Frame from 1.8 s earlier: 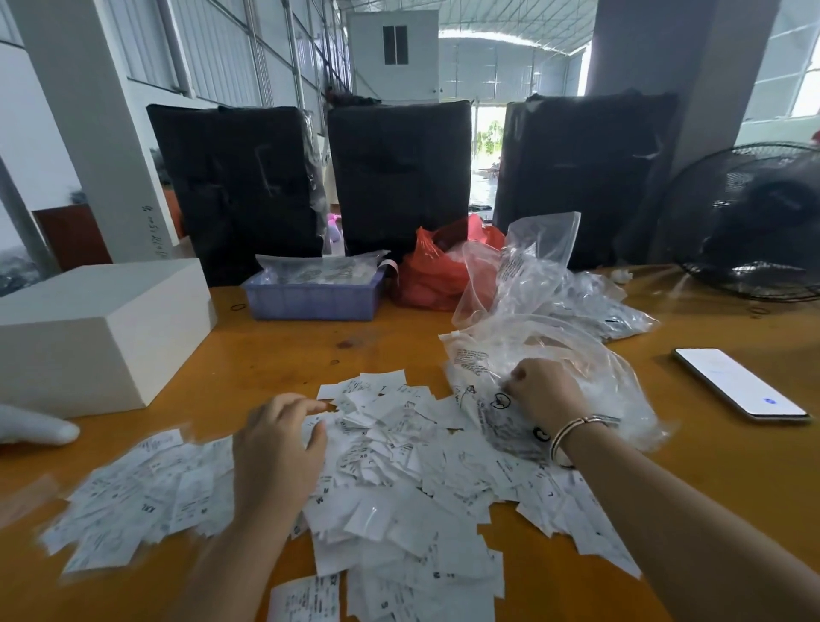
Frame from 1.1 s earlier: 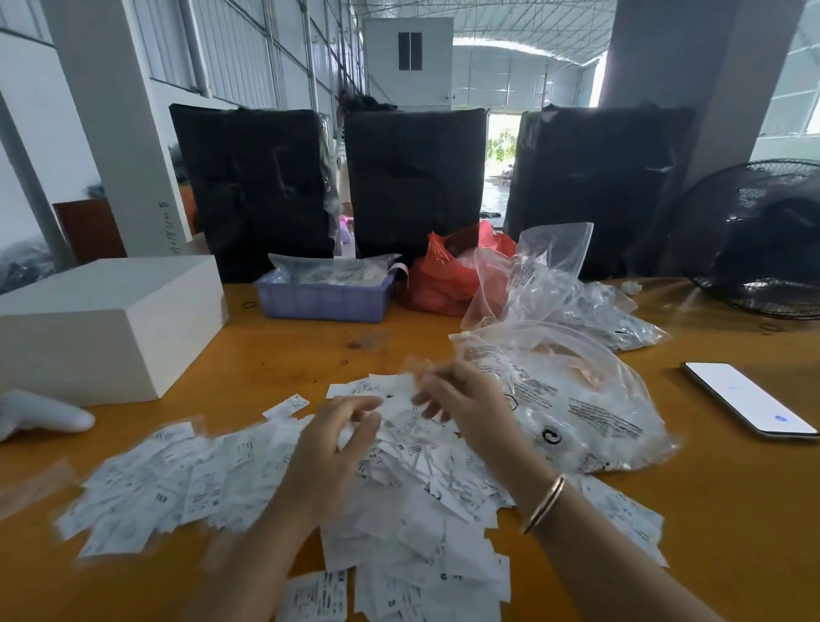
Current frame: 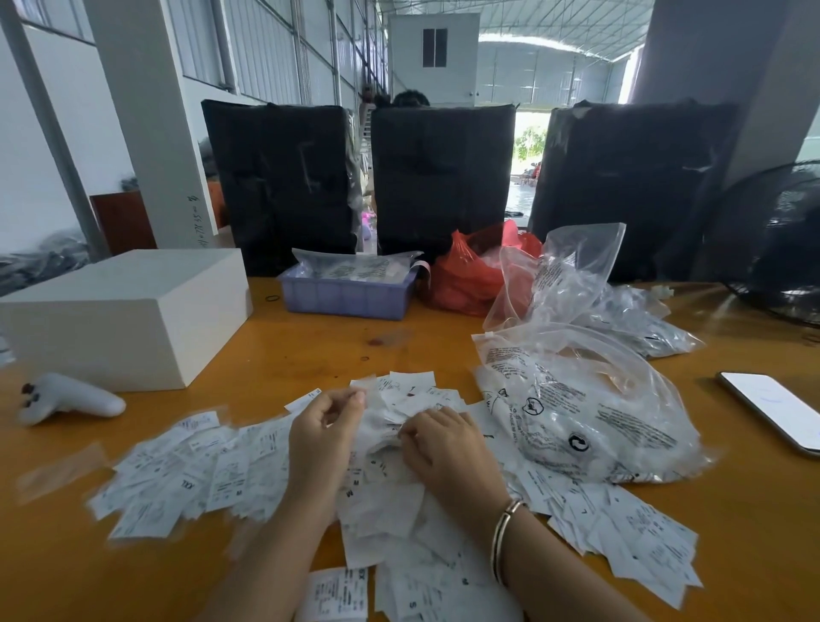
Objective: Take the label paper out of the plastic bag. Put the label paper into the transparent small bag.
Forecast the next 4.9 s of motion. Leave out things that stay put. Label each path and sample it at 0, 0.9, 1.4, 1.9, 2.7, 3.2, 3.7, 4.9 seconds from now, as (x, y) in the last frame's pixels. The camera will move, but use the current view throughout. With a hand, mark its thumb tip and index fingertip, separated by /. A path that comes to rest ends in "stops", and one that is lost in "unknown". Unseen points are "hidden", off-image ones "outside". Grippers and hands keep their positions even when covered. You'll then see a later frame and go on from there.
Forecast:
white printed paper label: (395, 430) (414, 399) (426, 428) (450, 397) (443, 401) (440, 405) (430, 420) (392, 428)
small transparent bag: (363, 410) (404, 418) (418, 432) (432, 423) (432, 427) (426, 421) (419, 427) (392, 431)
left hand: (357, 389)/(362, 395) (404, 413)/(412, 417) (416, 428)/(423, 433) (415, 437)/(424, 432) (420, 440)/(430, 439) (413, 425)/(418, 429) (411, 435)/(411, 419) (392, 412)/(394, 400)
right hand: (401, 428)/(400, 434) (429, 418)/(422, 411) (435, 413)/(429, 417) (458, 403)/(465, 404) (457, 405)/(463, 406) (454, 407)/(456, 410) (452, 421)/(438, 417) (423, 434)/(405, 417)

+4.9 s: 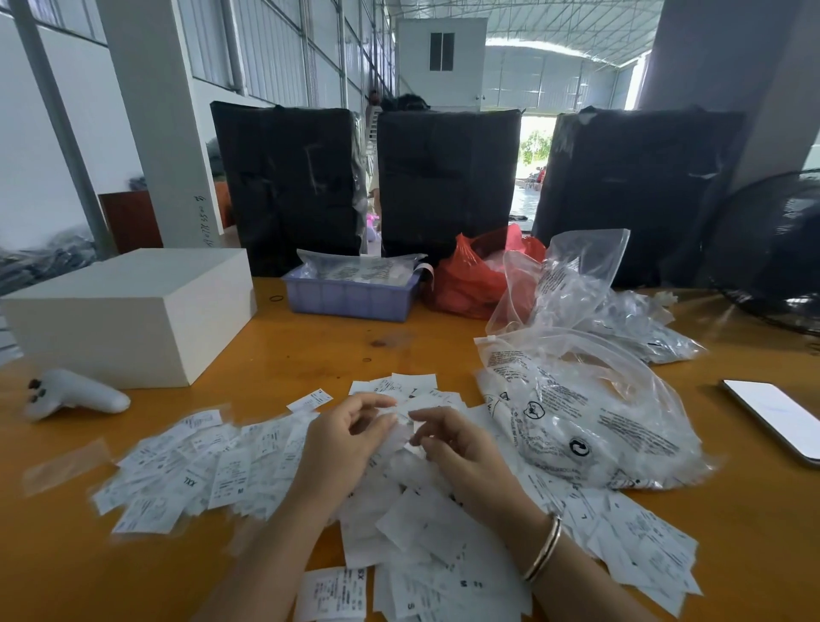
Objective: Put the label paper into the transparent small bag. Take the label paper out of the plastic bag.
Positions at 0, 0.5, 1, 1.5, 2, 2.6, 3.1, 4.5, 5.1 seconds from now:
white printed paper label: hidden hidden hidden hidden hidden hidden (437, 423) (428, 397) (426, 407)
small transparent bag: hidden hidden hidden hidden (417, 394) (397, 422) (388, 418) (407, 407) (409, 411)
left hand: (394, 413)/(395, 401) (334, 420)/(337, 403) (372, 434)/(384, 428) (374, 438)/(386, 432) (412, 417)/(405, 385) (393, 416)/(397, 425) (378, 419)/(392, 403) (409, 421)/(408, 398) (402, 413)/(397, 396)
right hand: (424, 436)/(406, 418) (578, 359)/(557, 344) (541, 394)/(558, 409) (569, 367)/(571, 396) (422, 391)/(418, 404) (440, 430)/(438, 439) (430, 421)/(428, 430) (445, 408)/(433, 389) (430, 413)/(439, 377)

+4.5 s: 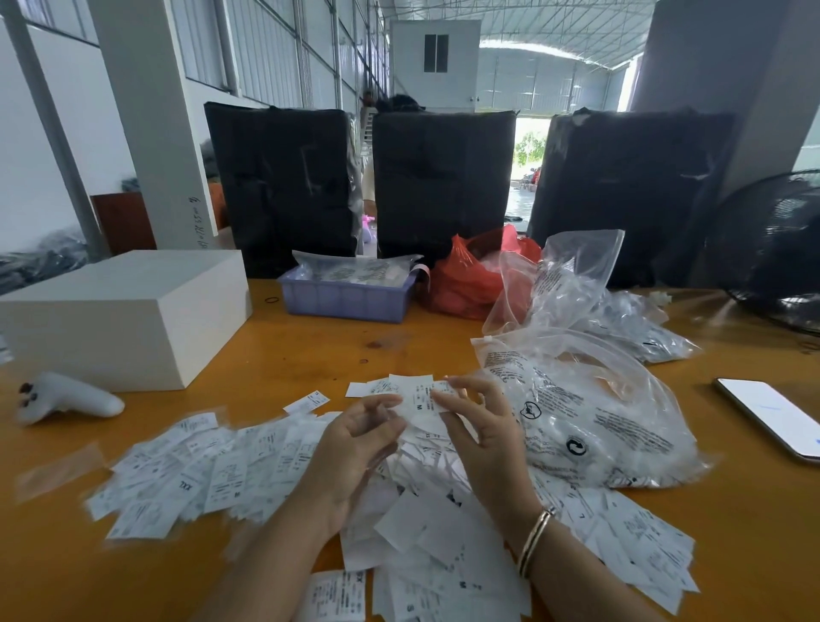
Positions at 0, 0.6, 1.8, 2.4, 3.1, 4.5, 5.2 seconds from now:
white printed paper label: (425, 398) (424, 408) (368, 421) hidden hidden hidden hidden
small transparent bag: (405, 408) (407, 412) (371, 422) hidden hidden hidden hidden
left hand: (407, 422)/(406, 399) (400, 414)/(395, 397) (379, 403)/(381, 401) (363, 419)/(343, 388) (430, 461)/(441, 439) (386, 412)/(395, 420) (399, 410)/(408, 416)
right hand: (442, 409)/(431, 390) (428, 414)/(437, 378) (429, 417)/(415, 407) (556, 393)/(553, 398) (566, 368)/(562, 395) (457, 410)/(444, 398) (442, 410)/(442, 408)

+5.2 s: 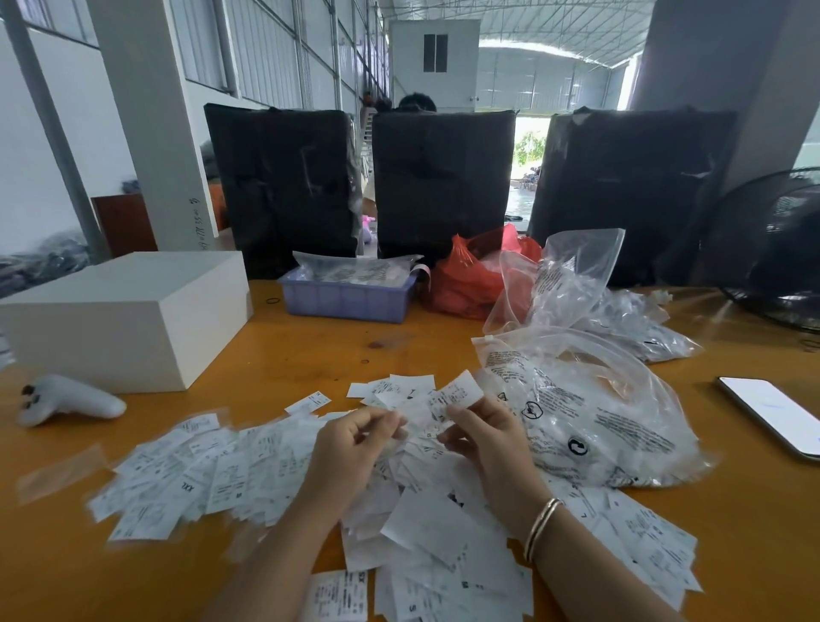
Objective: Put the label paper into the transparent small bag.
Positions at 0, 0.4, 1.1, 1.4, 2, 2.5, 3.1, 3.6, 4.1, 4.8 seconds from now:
white printed paper label: (455, 395) (451, 395) (449, 398) (440, 404) (431, 410) (452, 397) (437, 405) (433, 408) stops
right hand: (442, 410)/(442, 408) (439, 407)/(439, 408) (443, 402)/(435, 406) (436, 408)/(429, 416) (422, 416)/(420, 429) (445, 403)/(439, 413) (434, 410)/(430, 422) (429, 413)/(425, 424) stops

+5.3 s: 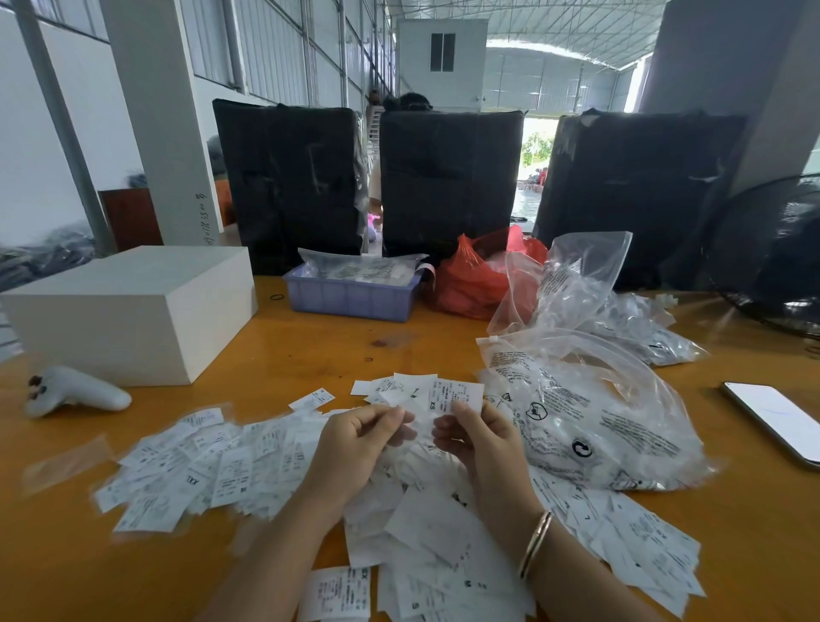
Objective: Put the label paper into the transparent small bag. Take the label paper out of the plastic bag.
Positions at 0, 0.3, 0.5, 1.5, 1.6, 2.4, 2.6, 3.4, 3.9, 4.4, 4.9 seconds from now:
white printed paper label: (455, 398) (451, 396) (445, 399) (439, 415) (449, 404) (450, 399) (446, 405) (419, 424) (375, 446) hidden hidden
small transparent bag: (420, 418) (421, 419) (417, 418) (416, 420) (423, 415) (430, 403) (427, 408) (417, 425) (375, 446) hidden hidden
left hand: (400, 408)/(414, 415) (405, 409)/(419, 415) (402, 406)/(417, 414) (402, 408)/(408, 408) (403, 412)/(407, 409) (403, 414)/(397, 399) (403, 412)/(395, 398) (411, 419)/(412, 415) (371, 393)/(369, 394) (340, 414)/(335, 401) (379, 426)/(384, 419)
right hand: (449, 404)/(444, 412) (447, 403)/(439, 409) (443, 406)/(435, 414) (439, 417)/(433, 425) (448, 407)/(444, 419) (452, 407)/(447, 424) (447, 411)/(449, 432) (426, 423)/(433, 416) (466, 385)/(457, 379) (546, 398)/(560, 413) (568, 363)/(569, 396)

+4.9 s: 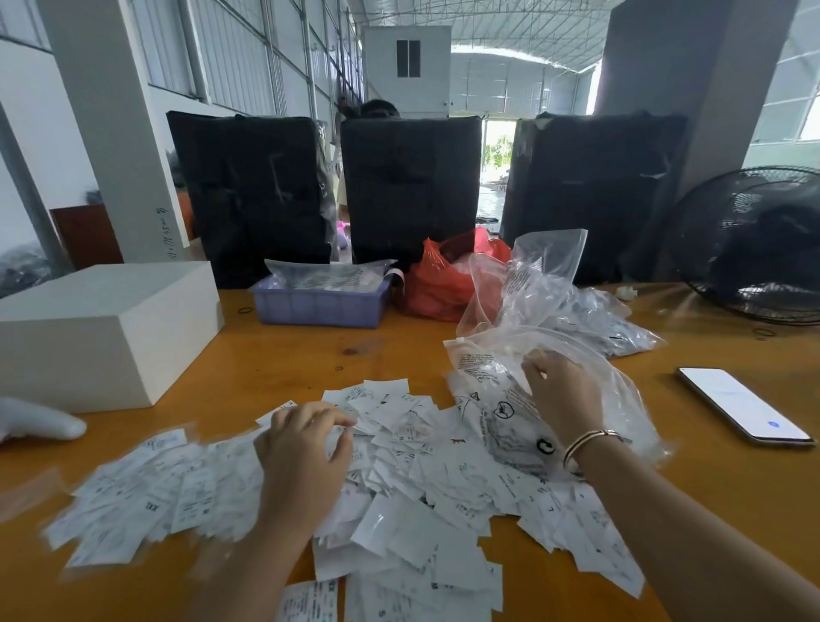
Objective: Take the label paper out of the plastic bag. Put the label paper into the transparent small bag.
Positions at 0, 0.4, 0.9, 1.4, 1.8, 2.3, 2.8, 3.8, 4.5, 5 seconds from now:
white printed paper label: hidden hidden hidden hidden hidden hidden (393, 417) (418, 410) (428, 392) (421, 393)
small transparent bag: hidden (375, 419) (359, 425) (359, 422) (359, 420) (356, 421) (356, 429) (377, 430) (385, 427) (389, 426)
left hand: (346, 436)/(350, 429) (395, 432)/(378, 394) (356, 422)/(354, 422) (350, 415)/(353, 411) (353, 411)/(361, 422) (345, 404)/(360, 420) (343, 435)/(347, 411) (380, 435)/(377, 416) (371, 421)/(383, 419) (372, 419)/(389, 421)
right hand: (529, 360)/(531, 392) (384, 427)/(379, 436) (409, 427)/(405, 429) (410, 431)/(411, 439) (418, 422)/(408, 412) (403, 433)/(397, 436) (413, 424)/(389, 404) (430, 401)/(422, 381) (429, 396)/(423, 404) (424, 397)/(415, 407)

